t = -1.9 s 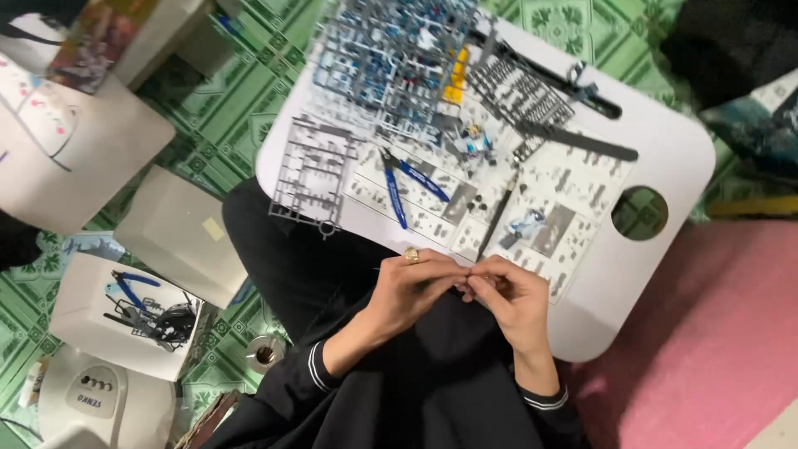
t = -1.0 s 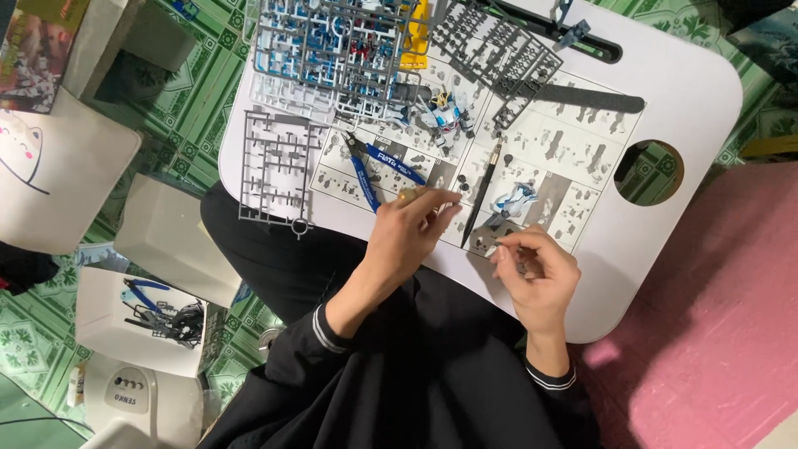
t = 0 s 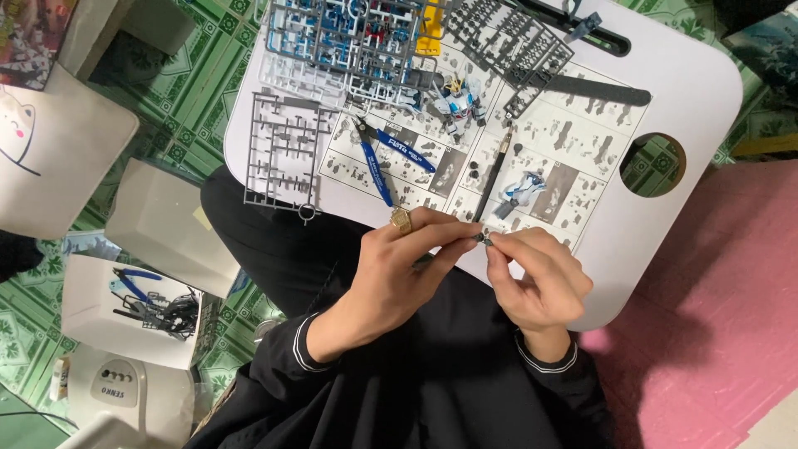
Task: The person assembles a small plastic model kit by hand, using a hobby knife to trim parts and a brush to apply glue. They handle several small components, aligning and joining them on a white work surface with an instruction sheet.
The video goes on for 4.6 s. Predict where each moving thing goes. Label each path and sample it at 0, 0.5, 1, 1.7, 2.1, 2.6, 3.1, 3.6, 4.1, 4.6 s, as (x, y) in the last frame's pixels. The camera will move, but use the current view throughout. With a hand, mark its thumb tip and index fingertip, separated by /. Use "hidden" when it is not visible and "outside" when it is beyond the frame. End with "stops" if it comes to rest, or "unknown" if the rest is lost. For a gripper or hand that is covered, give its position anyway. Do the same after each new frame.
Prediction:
small grey-blue model part: (485, 236) (485, 246) (486, 240) (472, 227) (451, 241) (455, 241) (453, 233) (458, 234) (461, 257) (457, 263)
left hand: (467, 238)/(479, 229) (477, 256)/(479, 243) (474, 246)/(481, 234) (462, 227)/(472, 222) (443, 240)/(453, 233) (447, 244)/(455, 231) (452, 239)/(459, 229) (453, 243)/(462, 220) (454, 262)/(461, 246) (453, 268)/(457, 255)
right hand: (488, 233)/(495, 237) (489, 238)/(495, 238) (481, 235)/(485, 234) (474, 229)/(474, 229) (451, 244)/(456, 241) (459, 245)/(463, 240) (456, 234)/(462, 230) (462, 234)/(464, 236) (463, 259)/(470, 256) (462, 265)/(468, 262)

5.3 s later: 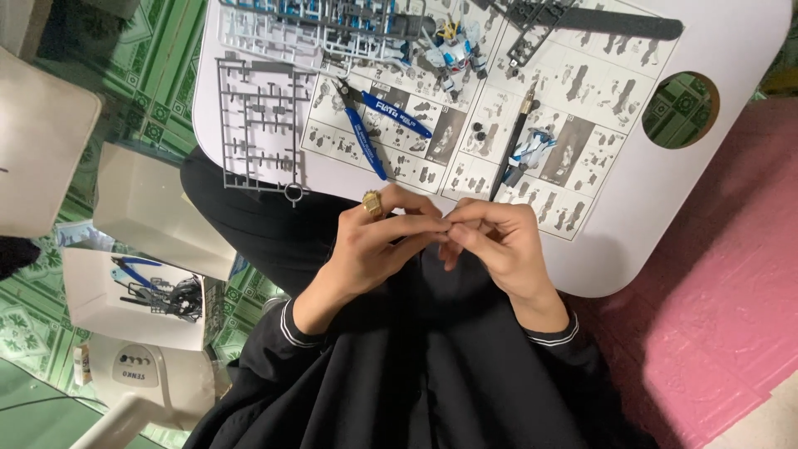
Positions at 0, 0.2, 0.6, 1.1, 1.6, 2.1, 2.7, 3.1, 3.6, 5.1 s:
small grey-blue model part: (446, 231) hidden hidden hidden (424, 200) (420, 198) (457, 202) (429, 156) (386, 192) hidden
small dark round cap: (480, 136) (480, 136) (480, 136) (480, 136) (480, 136) (477, 164) (495, 200) hidden hidden hidden
left hand: (441, 229)/(444, 227) (437, 227)/(443, 223) (447, 235)/(453, 230) (453, 226)/(456, 216) (425, 208)/(428, 190) (420, 214)/(424, 186) (455, 209)/(458, 190) (426, 168)/(425, 148) (391, 199)/(387, 184) (377, 250)/(379, 242)
right hand: (450, 228)/(445, 230) (451, 233)/(449, 231) (454, 236)/(455, 241) (462, 214)/(456, 226) (467, 149)/(481, 141) (478, 162)/(479, 166) (508, 193)/(497, 191) (506, 168)/(502, 161) (440, 289)/(441, 299) (416, 270)/(420, 261)

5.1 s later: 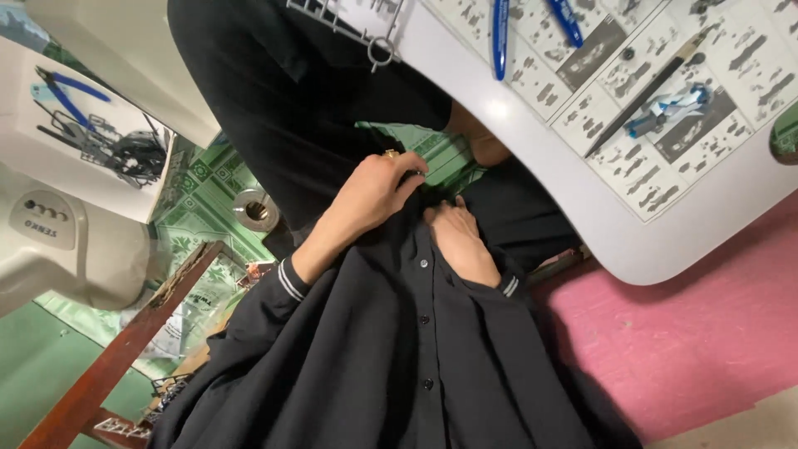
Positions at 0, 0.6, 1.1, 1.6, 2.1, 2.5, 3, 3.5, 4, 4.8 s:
small grey-blue model part: hidden hidden hidden (386, 221) (431, 177) outside hidden hidden hidden hidden
left hand: (418, 182)/(422, 173) (407, 185)/(409, 182) (403, 187)/(402, 179) (398, 231)/(400, 206) (427, 194)/(435, 167) unknown
right hand: (431, 222)/(436, 214) (444, 210)/(445, 218) (460, 159)/(463, 157) (460, 168)/(461, 175) (447, 252)/(441, 236) unknown

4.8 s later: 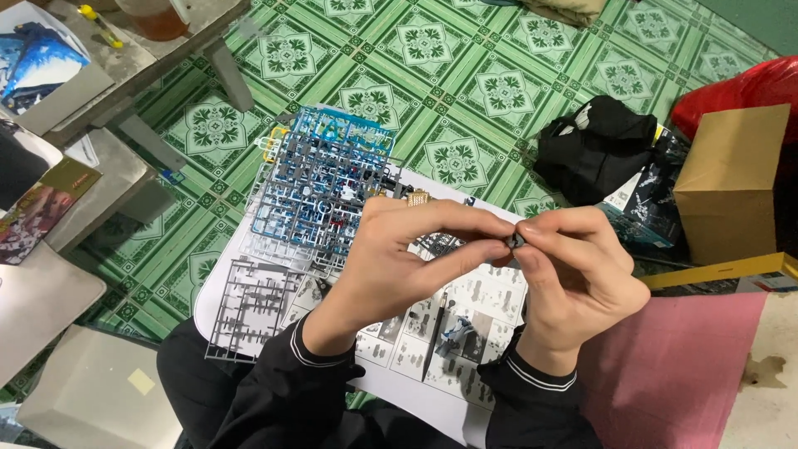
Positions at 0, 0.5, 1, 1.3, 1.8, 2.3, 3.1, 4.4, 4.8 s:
small grey-blue model part: (515, 241) (517, 244) (515, 238) (514, 239) (512, 243) (514, 245) (505, 242) (506, 268) hidden
left hand: (496, 253)/(505, 234) (496, 258)/(508, 235) (496, 250)/(508, 225) (487, 250)/(513, 227) (493, 254)/(512, 230) (504, 264)/(518, 231) (490, 248)/(513, 223) (501, 282)/(506, 259) (459, 398)/(462, 401)
right hand: (514, 248)/(534, 229) (517, 251)/(536, 235) (514, 249)/(531, 232) (514, 252)/(530, 238) (516, 255)/(525, 237) (527, 250)/(524, 237) (521, 242)/(516, 236) (506, 277)/(530, 260) (574, 436)/(557, 437)

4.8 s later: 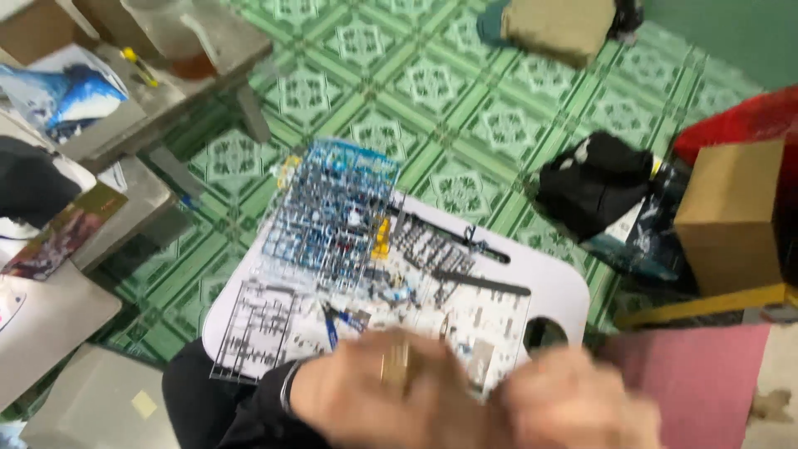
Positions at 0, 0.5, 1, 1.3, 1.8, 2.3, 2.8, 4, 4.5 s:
small grey-blue model part: hidden hidden hidden (493, 307) (491, 305) (496, 300) (497, 287) (379, 360) (327, 387)
left hand: (453, 401)/(456, 403) outside outside (477, 317)/(480, 296) (481, 315)/(481, 292) (499, 317)/(485, 293) (494, 302)/(486, 280) (380, 375)/(377, 352) (336, 399)/(331, 379)

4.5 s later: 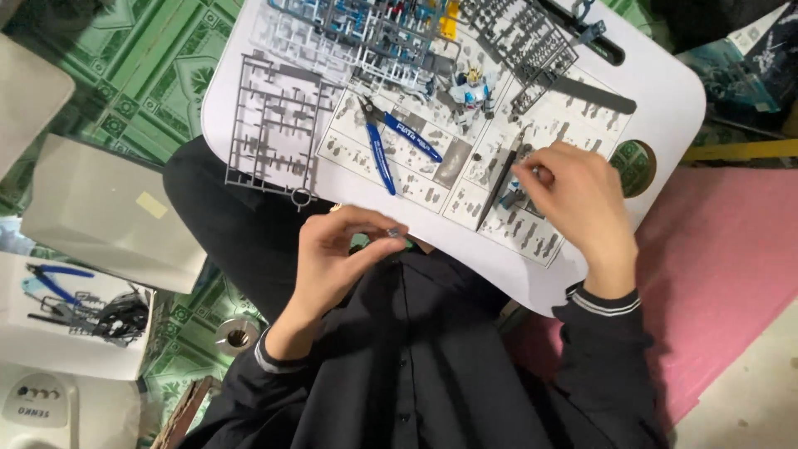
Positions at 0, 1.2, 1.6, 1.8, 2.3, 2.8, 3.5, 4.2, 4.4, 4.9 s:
black hobby knife: (500, 181) (500, 181) (500, 181) (504, 186) (553, 201) (618, 304) (765, 325) outside outside outside
small grey-blue model part: (395, 233) (483, 181) (488, 192) (479, 207) (461, 202) (515, 259) (673, 273) outside outside outside
left hand: (407, 248)/(400, 224) (490, 189)/(488, 173) (495, 203)/(493, 181) (488, 219)/(487, 198) (467, 212)/(470, 192) (509, 276)/(511, 256) (636, 287)/(673, 266) outside outside outside
right hand: (524, 168)/(528, 171) (516, 174)/(508, 163) (509, 183)/(499, 167) (511, 175)/(501, 166) (543, 178)/(544, 174) (549, 265)/(578, 258) (638, 259)/(703, 270) outside outside outside

